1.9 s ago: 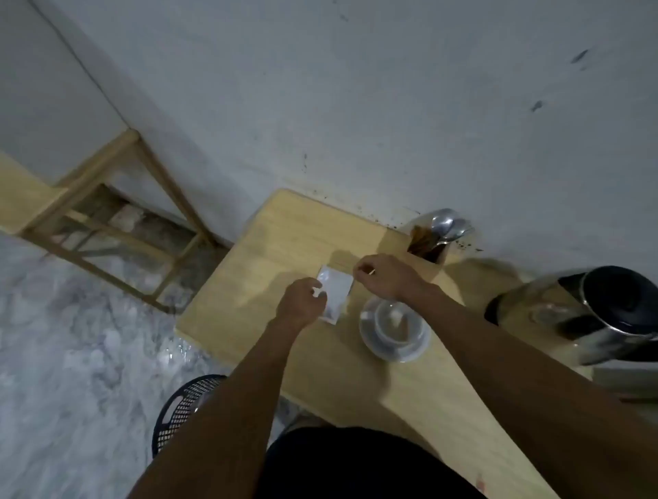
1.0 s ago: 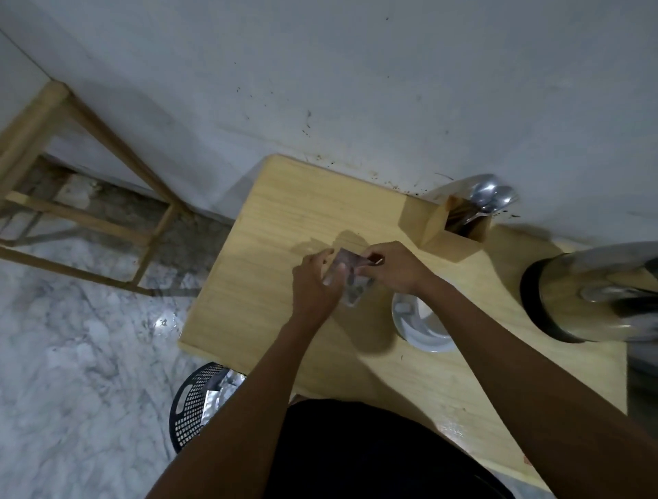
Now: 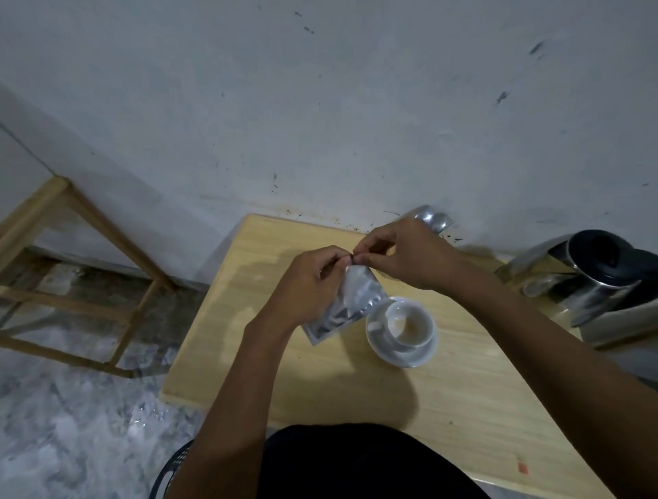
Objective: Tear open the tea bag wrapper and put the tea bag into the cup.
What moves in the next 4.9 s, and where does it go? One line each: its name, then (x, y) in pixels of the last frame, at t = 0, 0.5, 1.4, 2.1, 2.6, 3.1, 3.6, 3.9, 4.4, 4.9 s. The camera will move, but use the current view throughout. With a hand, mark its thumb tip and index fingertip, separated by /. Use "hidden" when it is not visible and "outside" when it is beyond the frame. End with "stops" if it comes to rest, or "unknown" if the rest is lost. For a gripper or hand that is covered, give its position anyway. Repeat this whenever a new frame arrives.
silver foil tea sachet: (347, 301) (345, 305) (341, 295) (336, 297) (317, 282) (325, 290) (304, 298) (303, 300) (322, 293) (401, 306)
thin foil wrapper strip: hidden hidden hidden hidden (354, 268) (387, 301) (349, 303) (329, 308) hidden hidden
left hand: (346, 259)/(357, 268) (345, 255)/(353, 264) (337, 242)/(352, 253) (337, 247)/(344, 264) (307, 244)/(319, 256) (313, 256)/(327, 264) (290, 266)/(300, 269) (288, 270)/(295, 269) (304, 268)/(312, 267) (383, 291)/(387, 294)
right hand: (355, 259)/(353, 256) (351, 256)/(354, 260) (348, 252)/(347, 247) (351, 247)/(348, 244) (378, 267)/(377, 269) (413, 291)/(409, 289) (352, 280)/(353, 273) (334, 285)/(332, 285) (337, 303)/(334, 301) (414, 333)/(416, 318)

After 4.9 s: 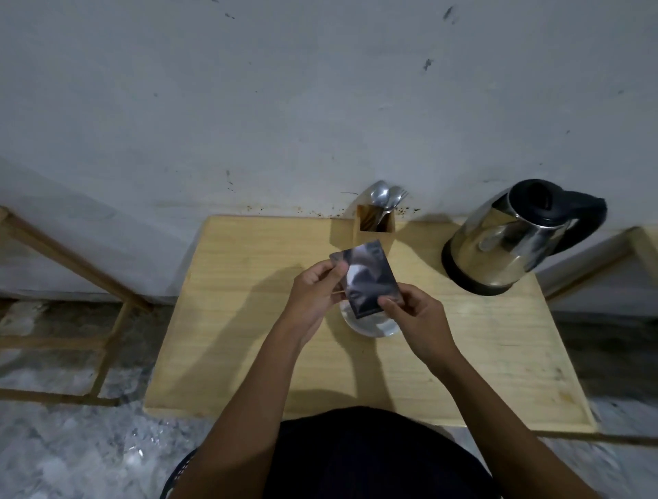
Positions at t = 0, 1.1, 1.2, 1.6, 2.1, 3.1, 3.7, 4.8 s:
silver foil tea sachet: (366, 278) (397, 287) (395, 285) (393, 282) (394, 284) (395, 279) (389, 281) (385, 278)
left hand: (346, 266)/(352, 269) (353, 306)/(355, 297) (353, 306)/(355, 295) (352, 303)/(353, 293) (352, 302)/(354, 289) (369, 278)/(371, 277) (364, 280)/(367, 278) (363, 282)/(364, 278)
right hand: (382, 301)/(381, 286) (413, 282)/(405, 269) (409, 278)/(399, 264) (409, 275)/(403, 259) (414, 279)/(409, 275) (408, 278)/(410, 260) (407, 276)/(406, 258) (410, 273)/(411, 264)

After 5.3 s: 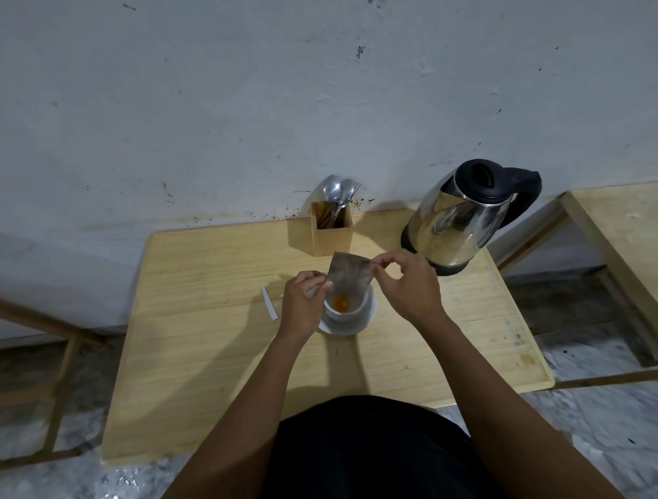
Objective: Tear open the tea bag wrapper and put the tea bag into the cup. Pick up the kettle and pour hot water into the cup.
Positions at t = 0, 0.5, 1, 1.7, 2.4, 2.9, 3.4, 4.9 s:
silver foil tea sachet: (350, 276) (352, 276) (353, 275) (354, 277) (327, 280) (267, 307) (269, 298) (268, 305)
left hand: (329, 282)/(329, 278) (330, 284)/(330, 280) (333, 285)/(333, 283) (332, 285)/(331, 283) (318, 276)/(324, 288) (263, 304)/(255, 318) (283, 321)/(275, 308) (322, 295)/(330, 308)
right hand: (372, 267)/(369, 266) (376, 267)/(374, 268) (376, 269)/(375, 272) (381, 268)/(379, 268) (357, 301)/(355, 296) (336, 318)/(351, 272) (336, 317)/(351, 273) (512, 165)/(499, 178)

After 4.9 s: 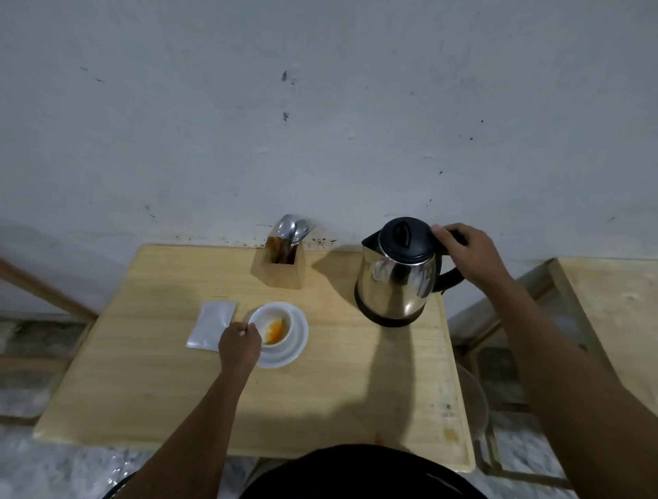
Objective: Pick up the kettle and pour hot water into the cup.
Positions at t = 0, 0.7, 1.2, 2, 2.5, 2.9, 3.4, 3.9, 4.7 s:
steel electric kettle with black lid: (401, 272) (400, 272) (395, 260) (341, 289) (339, 293) (342, 292) (353, 293) (357, 296) (358, 295)
left hand: (249, 324)/(256, 337) (253, 324)/(259, 341) (257, 323)/(263, 333) (249, 329)/(251, 322) stops
right hand: (432, 227)/(433, 237) (434, 233)/(458, 259) (426, 222)/(458, 247) (297, 243)/(352, 242) (274, 259)/(322, 247) (272, 260)/(318, 244) (284, 260)/(329, 244) stops

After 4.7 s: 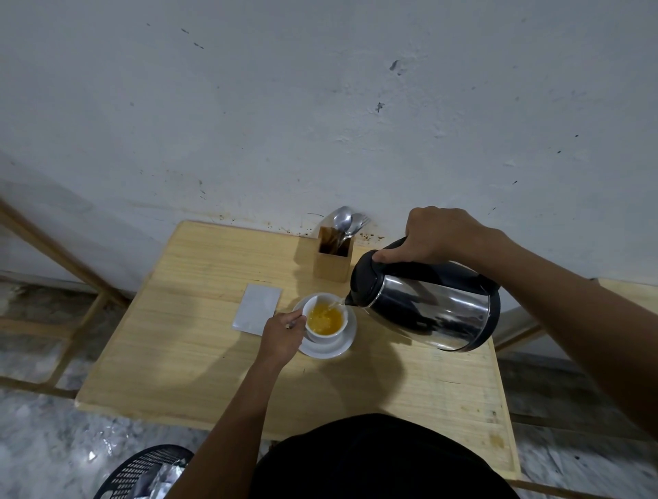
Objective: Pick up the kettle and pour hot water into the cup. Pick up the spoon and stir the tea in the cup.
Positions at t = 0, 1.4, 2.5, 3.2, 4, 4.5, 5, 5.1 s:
steel electric kettle with black lid: (426, 295) (434, 287) (444, 275) (449, 275) (464, 274) stops
metal spoon: hidden hidden hidden hidden hidden (350, 227) (371, 220) (384, 227)
right hand: (372, 254)/(419, 243) (458, 242)/(500, 264) (514, 240)/(517, 272) (508, 243)/(508, 240) (338, 234)/(342, 245) (340, 234)/(339, 244) (366, 222)/(366, 220) (375, 229)/(375, 226)

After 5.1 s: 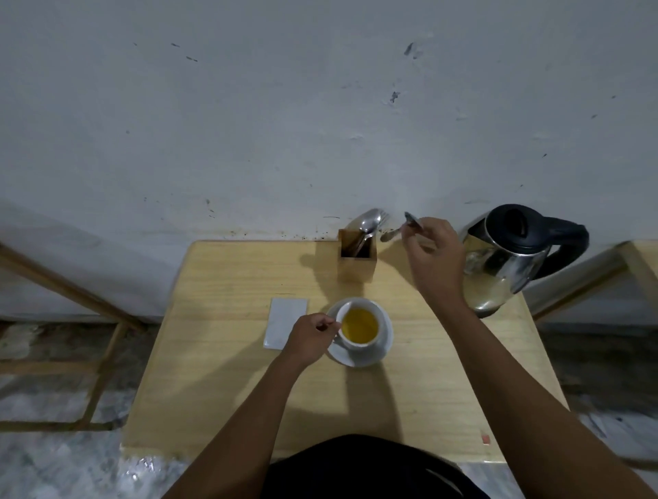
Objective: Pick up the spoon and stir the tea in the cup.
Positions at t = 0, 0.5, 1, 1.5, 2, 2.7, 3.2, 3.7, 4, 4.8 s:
metal spoon: (416, 226) (404, 306) (390, 333) (367, 325) (358, 322) (367, 318) (360, 324) (369, 330) (388, 330) (391, 333)
right hand: (407, 230)/(406, 227) (410, 313)/(401, 312) (412, 344)/(407, 336) (388, 318)/(389, 321) (369, 312)/(374, 309) (378, 306)/(379, 302) (370, 311)/(372, 304) (379, 326)/(377, 325) (403, 343)/(394, 329) (406, 350)/(399, 334)

